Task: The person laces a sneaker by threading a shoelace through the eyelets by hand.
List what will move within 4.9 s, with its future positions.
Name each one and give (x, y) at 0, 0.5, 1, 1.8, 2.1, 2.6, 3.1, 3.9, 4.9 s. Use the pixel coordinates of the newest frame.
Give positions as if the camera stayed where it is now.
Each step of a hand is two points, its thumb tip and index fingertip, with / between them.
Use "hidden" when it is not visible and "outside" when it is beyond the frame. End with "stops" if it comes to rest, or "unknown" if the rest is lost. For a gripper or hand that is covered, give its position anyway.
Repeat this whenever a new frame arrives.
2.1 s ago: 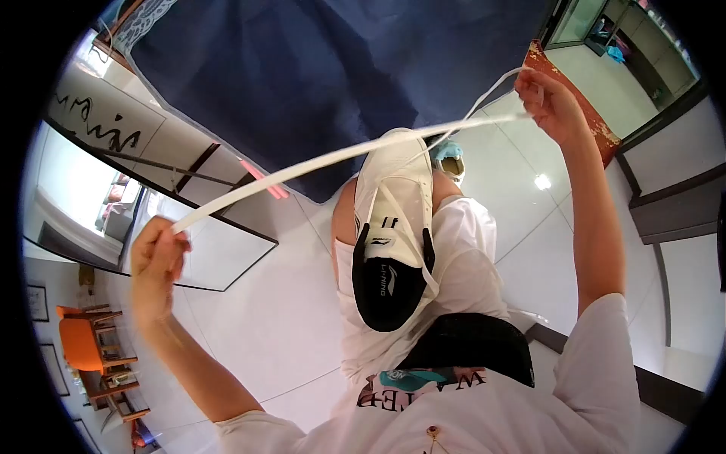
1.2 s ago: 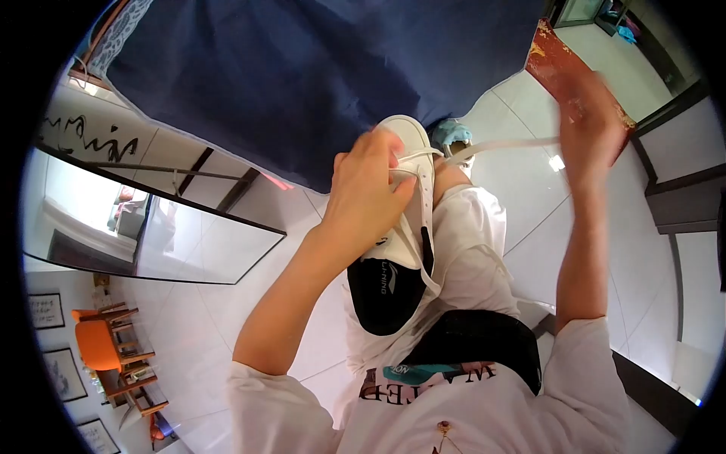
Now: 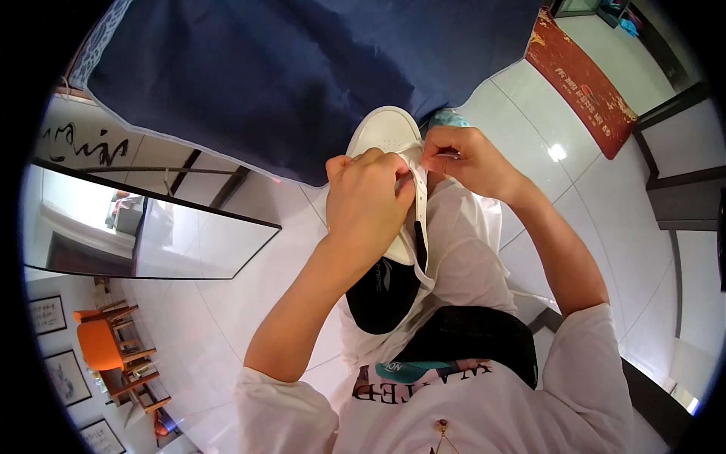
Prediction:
white and black sneaker: (391, 227) (391, 235) (391, 233) (390, 237) (388, 238) (391, 246) (424, 226) (408, 239) (394, 267)
white flat shoelace: (415, 153) (416, 151) (413, 151) (408, 158) (411, 156) (447, 167) (430, 183) (326, 214) (344, 263)
left hand: (407, 182)/(401, 178) (399, 182)/(396, 180) (403, 180)/(401, 181) (405, 183)/(401, 181) (399, 180)/(396, 180) (407, 197)/(404, 188) (405, 204)/(393, 205) (116, 366)/(129, 375) (217, 221)/(234, 250)
right hand: (430, 164)/(430, 160) (439, 173)/(436, 168) (442, 172)/(439, 170) (435, 173)/(429, 172) (422, 192)/(427, 183) (424, 220)/(436, 210) (456, 185)/(468, 192) (440, 203)/(459, 209) (438, 275)/(448, 269)

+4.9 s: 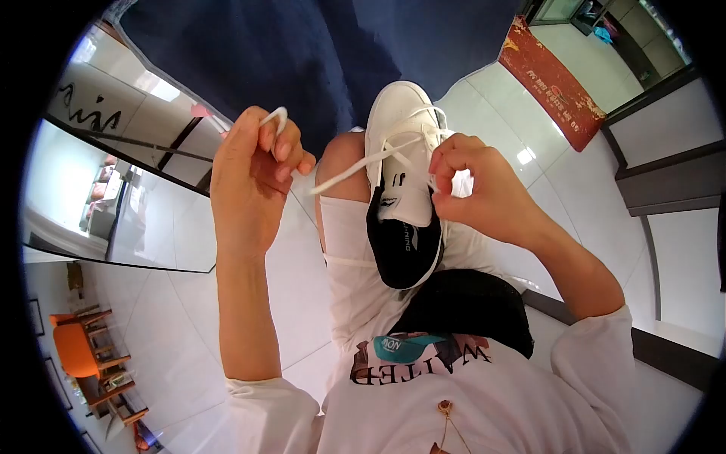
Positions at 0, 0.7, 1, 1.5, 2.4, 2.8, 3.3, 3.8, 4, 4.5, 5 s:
white and black sneaker: (404, 187) (409, 183) (394, 166) (406, 169) (406, 169) (399, 171) (405, 167) (409, 167) (409, 172) (404, 179) (408, 180)
white flat shoelace: (369, 162) (418, 125) (459, 82) (563, 23) (252, 22) (317, 153) (372, 145) (392, 150) (393, 164) (409, 151) (409, 186)
left hand: (253, 116)/(262, 148) (385, 203)/(379, 174) (357, 169)/(356, 152) (380, 78)/(377, 59) unknown
right hand: (440, 202)/(450, 194) (459, 110)/(434, 65) (568, 67)/(512, 34) unknown

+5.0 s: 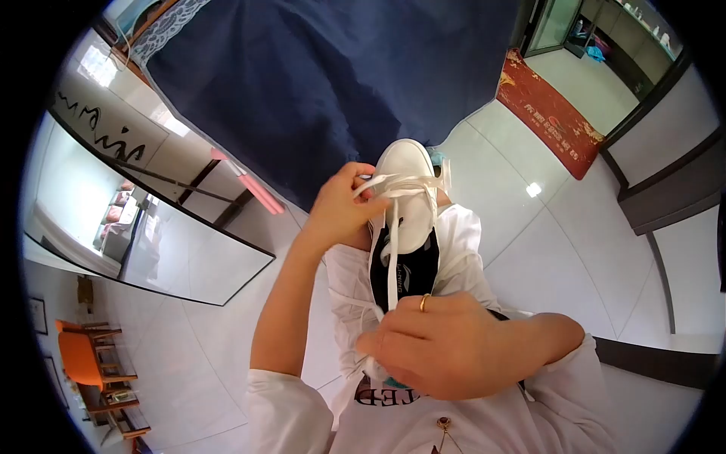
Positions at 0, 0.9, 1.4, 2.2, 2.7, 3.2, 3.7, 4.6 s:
white and black sneaker: (405, 225) (374, 349) (374, 349) (401, 236) stops
white flat shoelace: (394, 233) outside hidden (344, 101) (314, 129) hidden hidden hidden

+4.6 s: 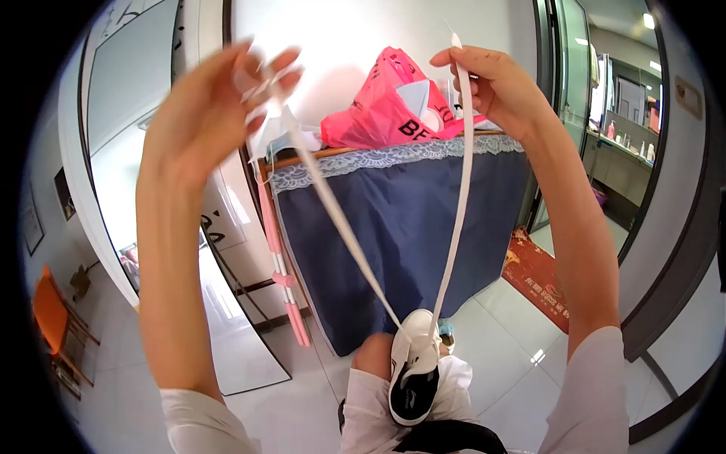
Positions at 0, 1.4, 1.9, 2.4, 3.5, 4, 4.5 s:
white flat shoelace: (459, 216) (408, 352) (434, 335) (427, 342) (413, 357) (404, 350) (381, 339)
left hand: (241, 46)/(253, 65) (403, 329)/(402, 328) (430, 341)/(423, 345) (418, 357)/(408, 362) (407, 362)/(396, 365) (375, 355)/(374, 355) (322, 331)/(328, 323)
right hand: (455, 49)/(435, 65) (401, 289)/(396, 281) (424, 315)/(424, 315) (421, 315)/(422, 312) (434, 335)/(437, 331) (431, 338)/(427, 335) (425, 344)/(425, 342)

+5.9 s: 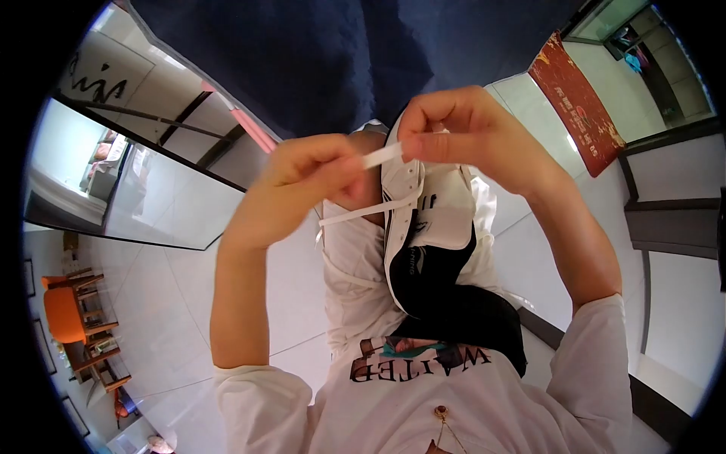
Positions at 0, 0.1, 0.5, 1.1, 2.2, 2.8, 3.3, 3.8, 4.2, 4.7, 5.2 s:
white flat shoelace: (383, 155) (358, 145) (328, 117) (329, 162) (465, 142) (433, 166) (402, 152) (408, 153) (404, 157) (401, 160) (381, 154)
left hand: (351, 161)/(347, 186) (281, 172)/(290, 193) (139, 247)/(153, 259) (173, 227)/(182, 232) (327, 146)/(337, 149) (399, 164)/(400, 164) (405, 161)/(399, 169) (410, 169)/(400, 172) (402, 170)/(395, 174) (403, 183)/(391, 170) (405, 191)/(392, 188)
right hand: (411, 148)/(410, 155) (423, 128)/(424, 139) (459, 77)/(457, 91) (449, 124)/(448, 109) (665, 125)/(635, 81) (598, 167)/(605, 159) (447, 176)/(442, 167) (434, 185)/(433, 177) (426, 180)/(429, 173) (423, 179)/(426, 175) (425, 180)/(430, 181)

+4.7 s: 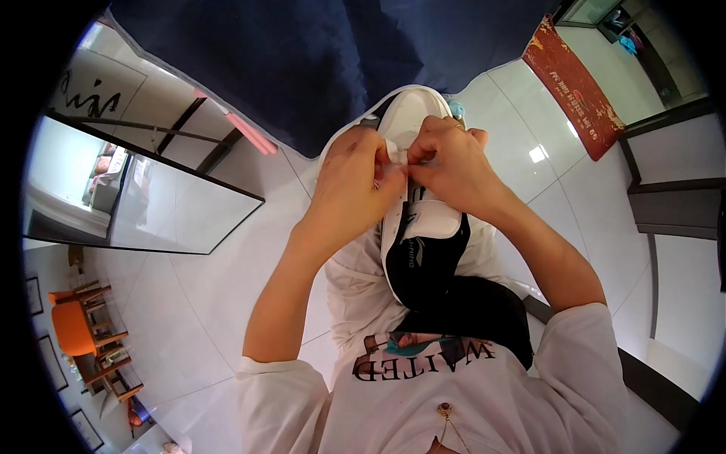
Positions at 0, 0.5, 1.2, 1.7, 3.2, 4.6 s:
white and black sneaker: (423, 202) (424, 202) (418, 199) (405, 195) (411, 196) (425, 195)
white flat shoelace: (394, 151) (372, 146) (369, 108) (455, 151) (443, 173) (460, 163)
left hand: (396, 174)/(384, 162) (399, 181)/(386, 180) (390, 179)/(377, 177) (372, 175)/(351, 185) (382, 178)/(363, 188) (446, 191)/(447, 172)
right hand: (417, 169)/(419, 165) (419, 170)/(424, 170) (410, 163)/(413, 160) (547, 160)/(556, 162) (518, 191)/(522, 193) (470, 172)/(465, 161)

